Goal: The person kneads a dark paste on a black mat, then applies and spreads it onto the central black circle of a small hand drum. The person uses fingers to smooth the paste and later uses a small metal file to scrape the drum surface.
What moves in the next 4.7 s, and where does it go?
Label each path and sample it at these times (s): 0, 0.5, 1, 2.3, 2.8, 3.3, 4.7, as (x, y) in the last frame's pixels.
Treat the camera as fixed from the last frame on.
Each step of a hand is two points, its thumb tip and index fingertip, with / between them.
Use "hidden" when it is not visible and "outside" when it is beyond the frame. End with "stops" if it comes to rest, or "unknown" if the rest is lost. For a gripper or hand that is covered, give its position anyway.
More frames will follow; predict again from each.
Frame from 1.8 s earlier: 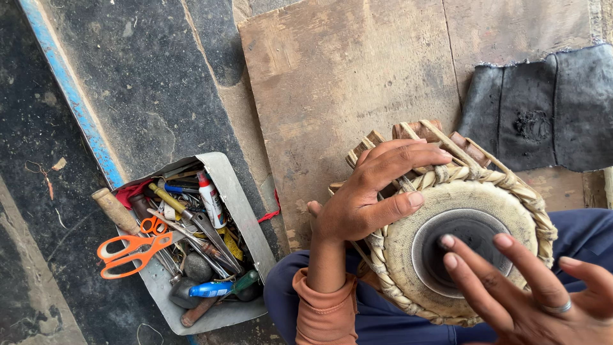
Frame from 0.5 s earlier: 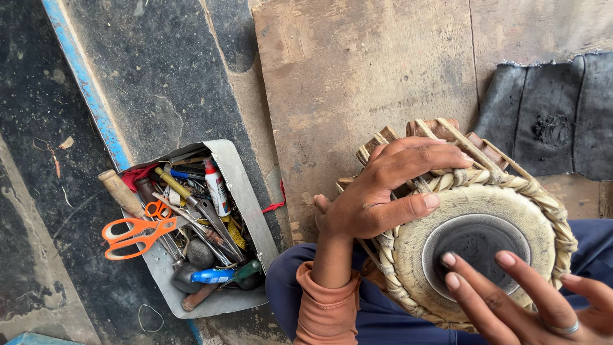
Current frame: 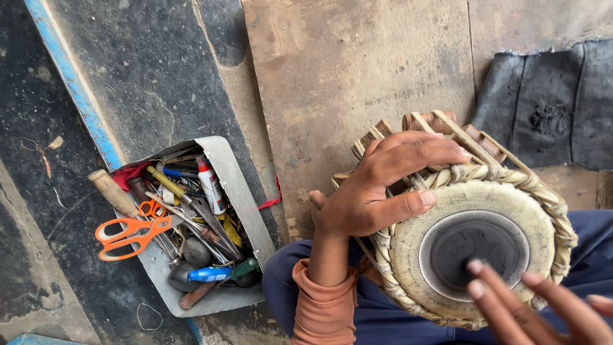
small tabla hand drum: (465, 228) (464, 231) (461, 228) (463, 230) (462, 229) (457, 227) (453, 232)
left hand: (429, 203)/(453, 167) (427, 205)/(452, 167) (427, 204)/(451, 165) (427, 207)/(452, 168) (427, 206)/(452, 169) (427, 205)/(449, 167) (396, 188)/(401, 166)
right hand: (495, 310)/(478, 280) (503, 298)/(473, 265) (491, 314)/(471, 287) (496, 292)/(466, 263) (495, 315)/(476, 289) (506, 302)/(487, 274) (604, 147)/outside

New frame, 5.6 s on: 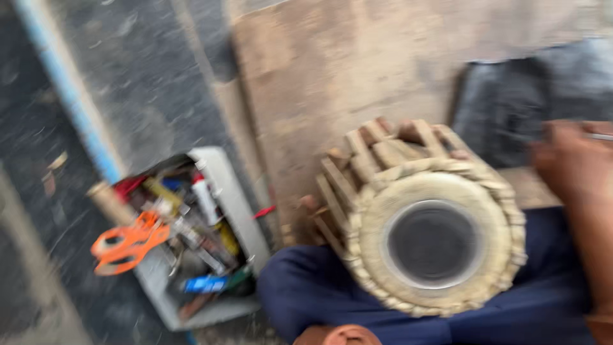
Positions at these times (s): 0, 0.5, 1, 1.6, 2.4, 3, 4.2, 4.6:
small tabla hand drum: (424, 222) (422, 237) (417, 237) (421, 235) (418, 230) (414, 228) (412, 227) (409, 228)
left hand: (347, 213)/(345, 191) (389, 205)/(396, 170) (385, 214)/(403, 168) (378, 217)/(397, 173) (375, 217)/(395, 174) stops
right hand: (519, 150)/(537, 133) (465, 341)/(481, 273) (436, 337)/(441, 252) (449, 298)/(441, 267) (464, 290)/(451, 259) (456, 292)/(444, 260) (453, 302)/(437, 275) (488, 271)/(456, 262)

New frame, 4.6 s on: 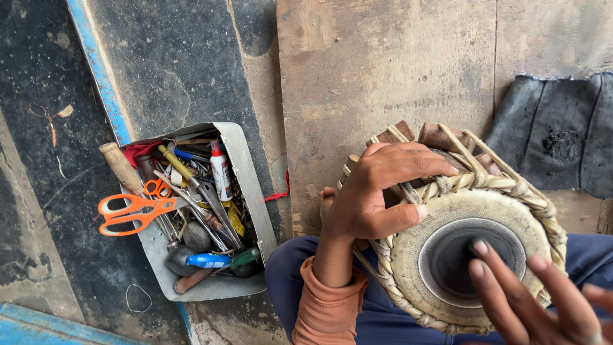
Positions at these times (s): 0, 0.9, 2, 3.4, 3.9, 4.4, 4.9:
small tabla hand drum: (462, 236) (462, 235) (465, 236) (476, 241) (482, 233) stops
left hand: (419, 217)/(444, 176) (418, 215)/(443, 176) (420, 218)/(445, 177) (420, 204)/(392, 201) (446, 224)/(472, 170) (439, 207)/(468, 173) (442, 208)/(471, 173)
right hand: (512, 287)/(481, 274) (478, 321)/(467, 291) (491, 305)/(488, 273) (538, 241)/(599, 171) (486, 314)/(483, 279) (490, 305)/(489, 273) (500, 304)/(495, 276)

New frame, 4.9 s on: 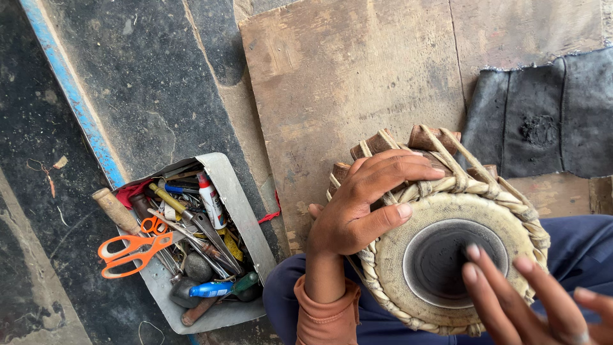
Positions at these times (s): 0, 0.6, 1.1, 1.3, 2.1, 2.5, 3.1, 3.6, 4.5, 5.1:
small tabla hand drum: (445, 237) (445, 243) (444, 241) (444, 243) (443, 239) (443, 238) (441, 238) (441, 240) (445, 263) (445, 245)
left hand: (406, 218)/(431, 180) (404, 218)/(430, 184) (404, 219)/(429, 183) (404, 221)/(429, 184) (404, 217)/(431, 184) (405, 217)/(432, 183) (402, 218)/(430, 184) (406, 218)/(433, 187) (389, 216)/(374, 186) (415, 221)/(439, 178)
right hand: (492, 302)/(481, 275) (485, 294)/(467, 266) (460, 320)/(449, 287) (476, 296)/(458, 269) (466, 302)/(448, 274) (507, 318)/(467, 293) (496, 320)/(483, 282) (483, 311)/(456, 279) (527, 264)/(556, 166) (472, 339)/(455, 292)

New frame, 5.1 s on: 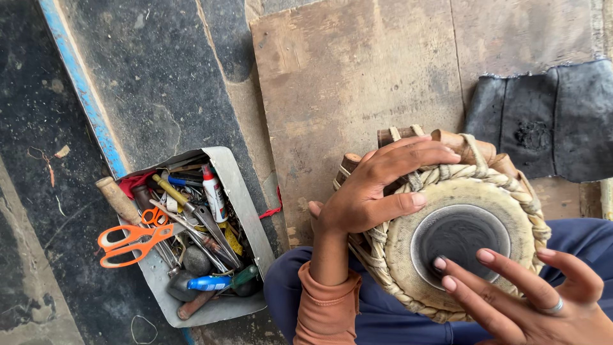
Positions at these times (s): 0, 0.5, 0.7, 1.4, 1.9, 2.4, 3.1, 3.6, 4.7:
small tabla hand drum: (450, 228) (447, 225) (449, 225) (448, 224) (449, 224) (451, 225) (456, 224) (458, 222) (463, 219)
right hand: (474, 322)/(458, 276) (512, 287)/(473, 264) (470, 307)/(462, 285) (493, 312)/(475, 284) (486, 285)/(464, 256) (466, 305)/(457, 281) (485, 299)/(475, 275) (474, 331)/(493, 253) (486, 338)/(495, 260)

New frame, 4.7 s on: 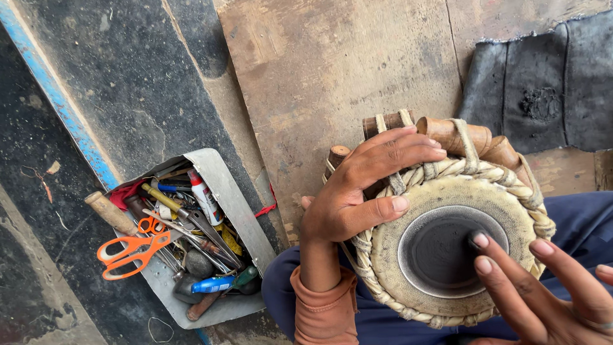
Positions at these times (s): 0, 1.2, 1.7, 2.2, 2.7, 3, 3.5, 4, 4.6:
small tabla hand drum: (445, 226) (431, 233) (433, 233) (433, 233) (433, 233) (436, 231) (437, 231) (440, 231) (444, 234)
right hand: (485, 340)/(492, 257) (490, 309)/(479, 268) (478, 330)/(470, 296) (497, 334)/(489, 291) (461, 311)/(454, 273) (470, 335)/(488, 249) (498, 328)/(486, 293) (470, 334)/(475, 267) (485, 326)/(520, 284)

